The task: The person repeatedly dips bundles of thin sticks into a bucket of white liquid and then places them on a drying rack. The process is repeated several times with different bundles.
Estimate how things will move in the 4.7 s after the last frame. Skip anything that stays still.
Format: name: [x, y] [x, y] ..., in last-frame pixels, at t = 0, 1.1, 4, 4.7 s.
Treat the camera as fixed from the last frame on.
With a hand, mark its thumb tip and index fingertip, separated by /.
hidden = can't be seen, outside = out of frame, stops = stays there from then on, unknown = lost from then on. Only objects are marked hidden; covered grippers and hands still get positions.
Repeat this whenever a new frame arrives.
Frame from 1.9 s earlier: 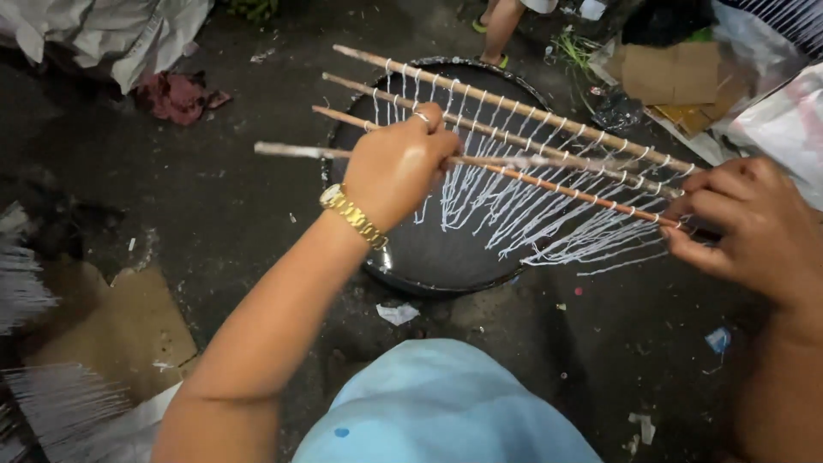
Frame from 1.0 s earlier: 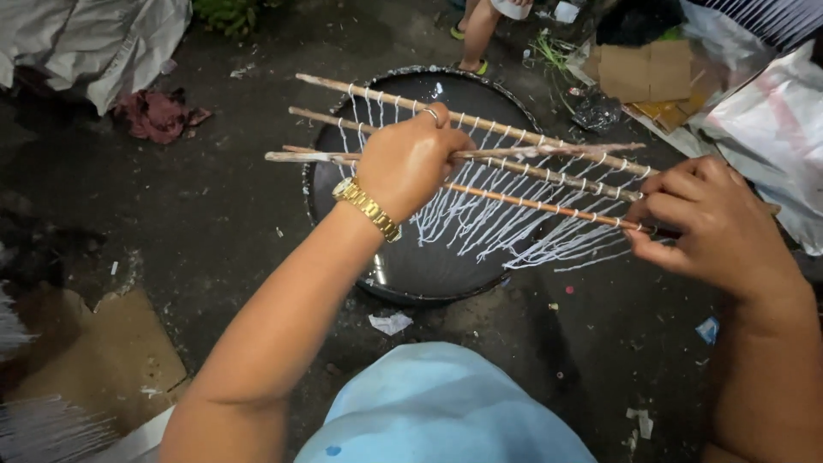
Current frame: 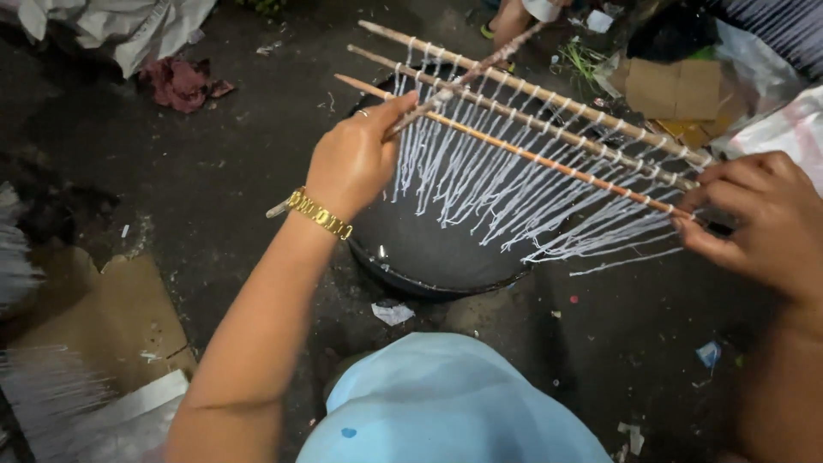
wax-coated wooden stick: [411, 117] [267, 246] outside [296, 425]
bundle of rods with hanging white wicks: [534, 126] [563, 82] hidden [443, 151]
left hand: [387, 139]/[414, 98] [249, 273]/[264, 236] [294, 450]/[297, 449] [293, 452]/[294, 452]
right hand: [676, 218]/[684, 213] [632, 126]/[638, 114] [434, 166]/[430, 149] [512, 216]/[514, 212]

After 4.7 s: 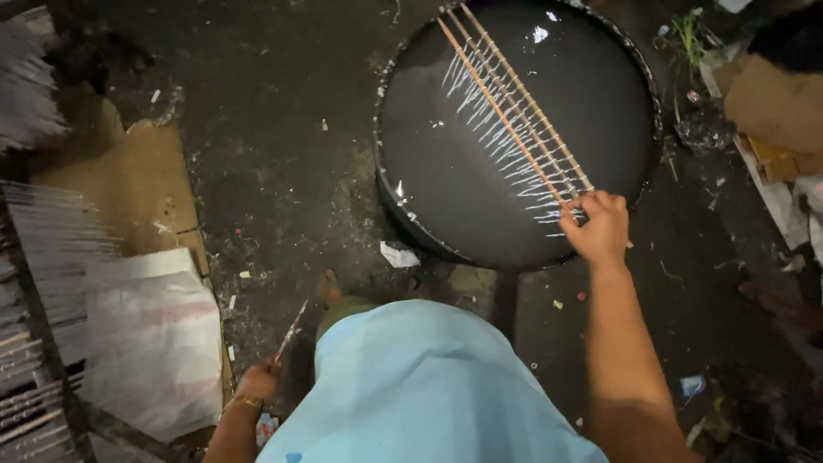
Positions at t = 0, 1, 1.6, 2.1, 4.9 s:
wax-coated wooden stick: [285, 342] [277, 341] [267, 318] [328, 215] [560, 188]
bundle of rods with hanging white wicks: [514, 116] [511, 115] [508, 121] [530, 116] outside
left hand: [277, 366]/[279, 365] [270, 365]/[278, 359] [259, 340]/[271, 344] [307, 248]/[315, 234] [495, 208]/[515, 191]
right hand: [566, 211]/[568, 206] [554, 211]/[557, 209] [548, 212]/[550, 208] [592, 205]/[606, 201] [788, 124]/[817, 111]

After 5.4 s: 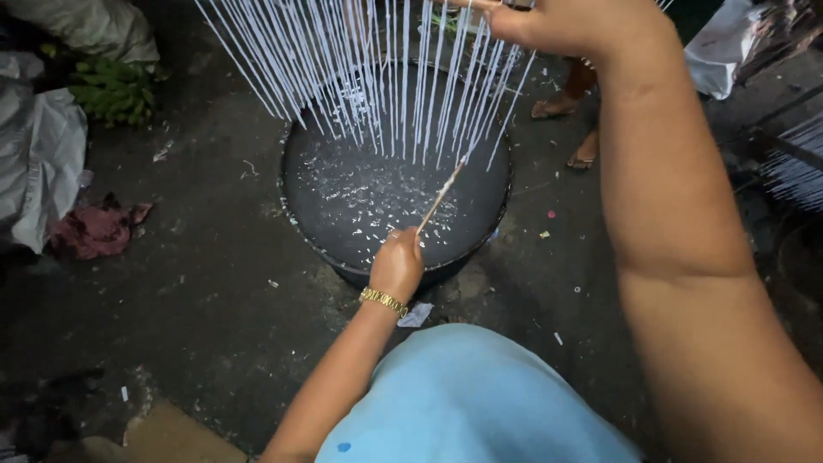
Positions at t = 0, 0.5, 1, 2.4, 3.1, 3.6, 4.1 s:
wax-coated wooden stick: [428, 215] [368, 253] [345, 168] [278, 179] [287, 157] [314, 188] [332, 205]
bundle of rods with hanging white wicks: [404, 1] [413, 1] [375, 1] outside outside outside outside
left hand: [417, 238]/[416, 231] [356, 273]/[361, 274] [335, 218]/[330, 194] [273, 242]/[267, 219] [282, 214]/[272, 192] [310, 208]/[309, 201] [323, 242]/[332, 246]

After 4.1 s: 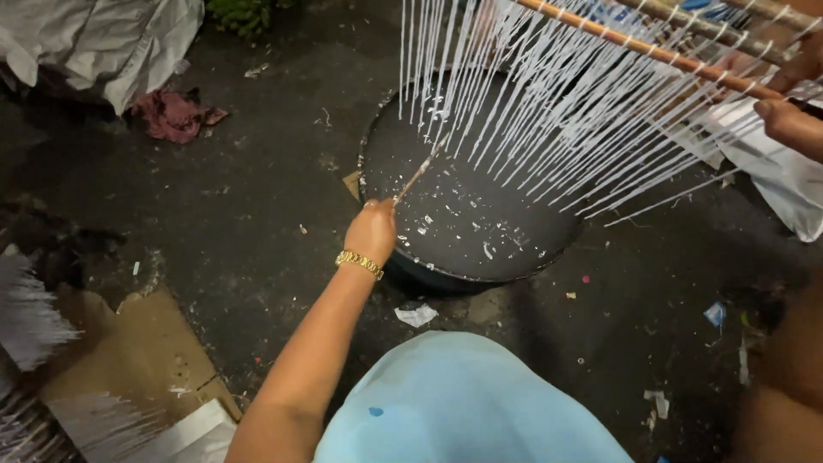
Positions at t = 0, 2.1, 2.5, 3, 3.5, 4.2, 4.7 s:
wax-coated wooden stick: [409, 184] [343, 461] outside outside outside outside outside
bundle of rods with hanging white wicks: [656, 19] hidden hidden outside outside outside outside
left hand: [386, 214]/[392, 220] outside outside outside outside outside outside

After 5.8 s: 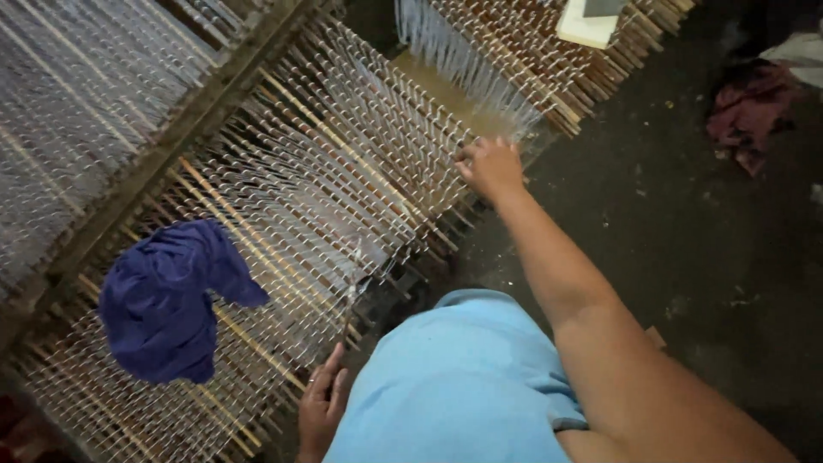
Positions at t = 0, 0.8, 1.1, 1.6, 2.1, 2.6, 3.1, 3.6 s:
wax-coated wooden stick: [347, 319] [347, 307] [350, 306] [347, 307] [344, 307] [343, 319] [300, 311] [289, 328]
bundle of rods with hanging white wicks: [495, 54] [495, 54] [495, 54] [495, 54] [469, 32] [458, 31] [511, 8] outside
left hand: [343, 373]/[339, 345] [341, 364]/[336, 335] [346, 360]/[342, 332] [342, 360]/[338, 332] [338, 363]/[335, 335] [335, 373]/[332, 346] [280, 360]/[283, 329] [284, 366]/[303, 349]
right hand: [453, 166]/[457, 160] [551, 107]/[558, 105] [546, 115]/[553, 108] [547, 114]/[530, 94] [506, 101]/[507, 96] [492, 103]/[504, 100] [614, 112]/[629, 110] outside

